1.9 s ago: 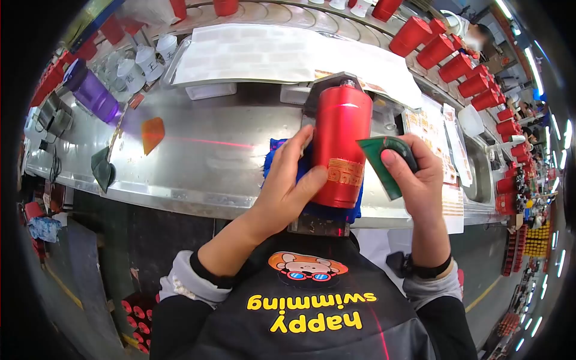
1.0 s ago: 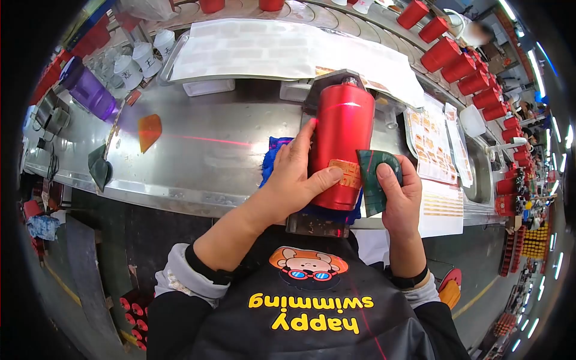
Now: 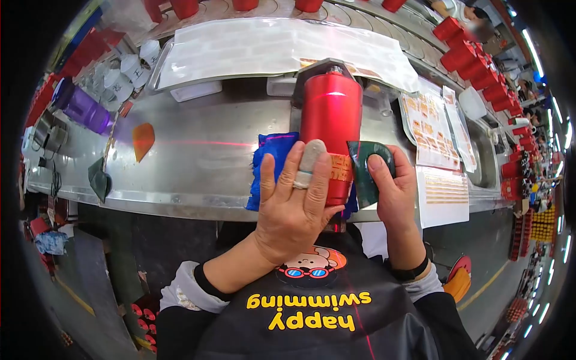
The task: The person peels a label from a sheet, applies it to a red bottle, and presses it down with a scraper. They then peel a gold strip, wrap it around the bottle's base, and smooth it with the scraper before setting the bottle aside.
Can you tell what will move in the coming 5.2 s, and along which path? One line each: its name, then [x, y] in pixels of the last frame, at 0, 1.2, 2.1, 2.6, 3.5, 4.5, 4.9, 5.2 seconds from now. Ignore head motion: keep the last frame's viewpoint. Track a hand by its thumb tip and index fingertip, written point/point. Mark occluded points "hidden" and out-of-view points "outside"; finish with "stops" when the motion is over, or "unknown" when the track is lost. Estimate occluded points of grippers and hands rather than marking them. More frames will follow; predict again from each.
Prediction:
red bottle with gold labels: [330, 135] [332, 133] [335, 136] [349, 135] [343, 133] [337, 136] stops
dark green scraper: [366, 169] [369, 176] [360, 182] [371, 173] [375, 162] [358, 175] [360, 208] [413, 185]
left hand: [341, 207]/[325, 154] [345, 208]/[347, 157] [319, 219]/[307, 175] [350, 149]/[363, 115] [336, 206]/[356, 159] [330, 202]/[309, 145] [326, 200]/[300, 143] [319, 198]/[307, 145]
right hand: [371, 159]/[372, 151] [377, 163]/[372, 159] [361, 171]/[357, 169] [376, 171]/[372, 170] [382, 155]/[377, 150] [366, 165]/[359, 163] [359, 212]/[370, 197] [412, 200]/[422, 179]

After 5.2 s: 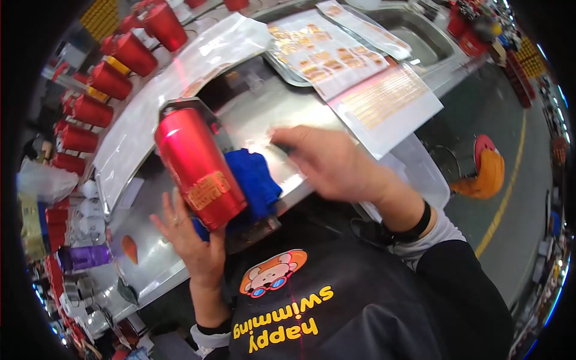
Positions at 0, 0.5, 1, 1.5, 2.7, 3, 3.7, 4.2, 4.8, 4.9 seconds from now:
red bottle with gold labels: [198, 166] [200, 166] [195, 168] [184, 176] [178, 178] [180, 178] [179, 182] [184, 178] [180, 182] [185, 178]
dark green scraper: [283, 146] [273, 157] [263, 170] [252, 184] [258, 184] [288, 166] [262, 184] [245, 195] [234, 206] [238, 205]
thin gold strip: hidden hidden hidden [232, 223] [250, 213] [264, 197] [216, 224] stops
left hand: [226, 217]/[179, 192] [229, 213]/[179, 189] [224, 216]/[175, 196] [219, 224]/[169, 207] [239, 235]/[221, 217] [229, 238]/[207, 220] [204, 234]/[204, 232] [202, 225]/[196, 225] [206, 222]/[193, 217] [205, 222]/[193, 217]
right hand: [302, 156]/[284, 133] [397, 122]/[390, 111] [381, 121]/[383, 118] [256, 216]/[250, 214] [256, 210]/[260, 204] [285, 195]/[294, 190] [234, 222]/[233, 216] [236, 212]/[238, 206] [230, 227]/[232, 221] [232, 224]/[234, 218]

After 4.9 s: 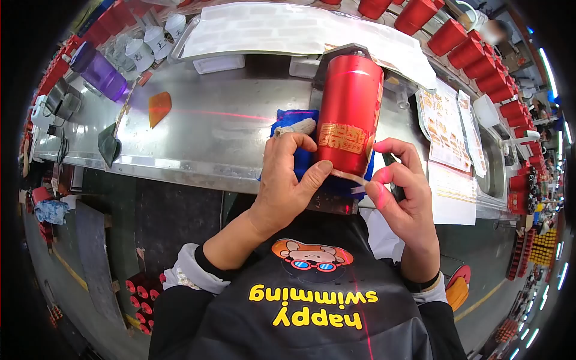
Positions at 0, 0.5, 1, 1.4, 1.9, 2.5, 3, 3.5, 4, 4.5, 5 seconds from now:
thin gold strip: [348, 176] [350, 176] [350, 176] [354, 177] [368, 180] [368, 180] [361, 180] [357, 178] [369, 180] stops
left hand: [327, 163]/[309, 147] [326, 164]/[309, 146] [329, 166]/[309, 147] [323, 186]/[325, 180] [334, 198]/[351, 194] [334, 187]/[352, 192] [329, 186]/[344, 186] [321, 181]/[327, 178] [326, 190]/[342, 193] [319, 184]/[332, 191] [335, 196]/[354, 193]
right hand: [367, 189]/[376, 186] [371, 185]/[378, 187] [372, 183]/[377, 182] [372, 185]/[377, 184] [385, 187]/[388, 188] stops

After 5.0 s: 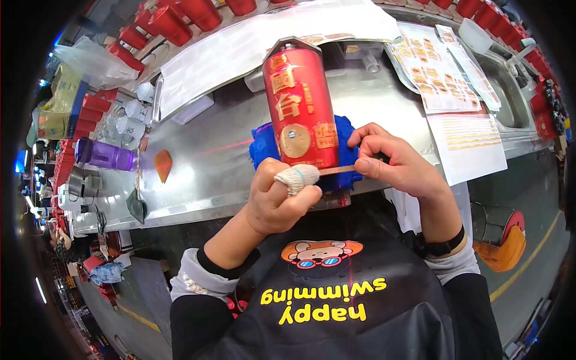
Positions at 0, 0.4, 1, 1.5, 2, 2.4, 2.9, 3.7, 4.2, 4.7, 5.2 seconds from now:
dark green scraper: [380, 157] [378, 155] [376, 155] [375, 158] [372, 157] [369, 158] [368, 158] [367, 160] [370, 166] [365, 174] [360, 183]
thin gold strip: [336, 170] [335, 170] [337, 168] [329, 171] [334, 170] [331, 170] [337, 169] [329, 171] [318, 173] [312, 174] [318, 173]
left hand: [313, 195]/[321, 189] [314, 196]/[322, 192] [310, 188]/[321, 191] [307, 185]/[313, 188] [310, 186]/[320, 190] [312, 188]/[319, 190] [321, 196]/[330, 188] [314, 181]/[320, 175] [313, 172]/[298, 140] [303, 176]/[277, 144] [298, 168]/[269, 126]
right hand: [357, 167]/[368, 171] [354, 165]/[367, 168] [351, 164]/[365, 167] [349, 167]/[363, 168] [346, 167]/[360, 168] [343, 167]/[358, 167] [341, 167]/[357, 167] [340, 167]/[354, 165] [344, 178]/[350, 171] [334, 179]/[346, 166] [365, 173]/[349, 152]

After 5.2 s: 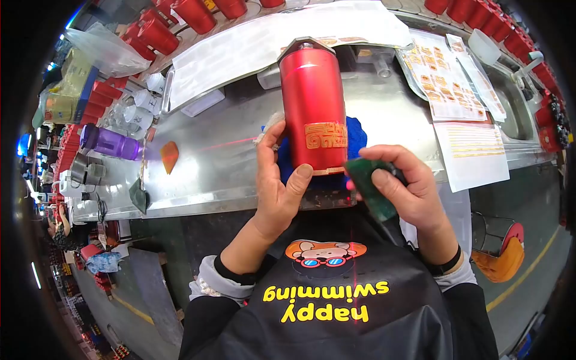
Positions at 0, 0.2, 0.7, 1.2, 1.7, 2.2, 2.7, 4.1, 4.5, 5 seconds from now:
dark green scraper: [369, 183] [364, 192] [362, 188] [370, 160] [359, 155] [360, 154] [362, 154] [362, 145] [367, 151] [368, 158]
thin gold strip: [328, 171] [328, 171] [320, 172] [331, 171] [316, 173] [319, 172] [323, 171] stops
left hand: [310, 164]/[282, 122] [311, 164]/[284, 124] [320, 174]/[313, 140] [318, 173]/[324, 158] [298, 164]/[285, 136] [304, 161]/[283, 130] [312, 164]/[282, 128] [306, 164]/[284, 122] [306, 163]/[283, 122] [311, 172]/[285, 123]
right hand: [374, 173]/[360, 152] [364, 182]/[348, 166] [364, 177]/[348, 160] [373, 174]/[359, 166] [333, 177]/[341, 173] [339, 173]/[347, 171] [339, 173]/[347, 171] [345, 171]/[351, 170] stops

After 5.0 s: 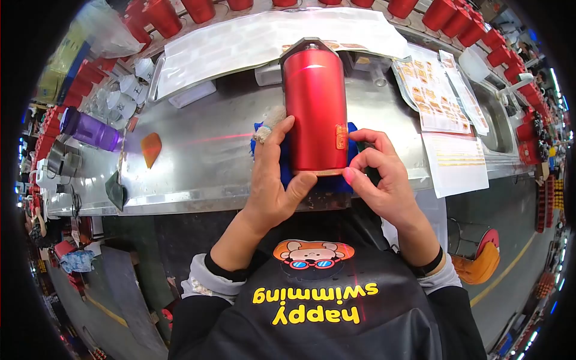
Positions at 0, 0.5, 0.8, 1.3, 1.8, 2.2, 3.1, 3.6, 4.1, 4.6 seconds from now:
dark green scraper: [369, 162] [376, 164] [368, 185] [366, 192] [365, 192] [376, 181] [369, 180] [368, 180] [366, 185] [360, 186]
thin gold strip: [328, 172] [322, 173] [330, 173] [312, 173] [320, 173] [338, 171] [334, 172] [329, 172] [324, 172] [322, 172]
left hand: [316, 173]/[290, 121] [319, 176]/[285, 124] [321, 168]/[285, 117] [327, 166]/[289, 116] [323, 177]/[297, 126] [314, 167]/[304, 127] [325, 169]/[290, 117] [308, 177]/[291, 118] stops
right hand: [348, 173]/[353, 172] [361, 167]/[362, 160] [370, 176]/[360, 162] [365, 182]/[354, 169] [364, 183]/[354, 168] [376, 173]/[368, 151] [369, 169]/[366, 152] [368, 170]/[364, 153] [365, 175]/[361, 157] [361, 178]/[356, 159]

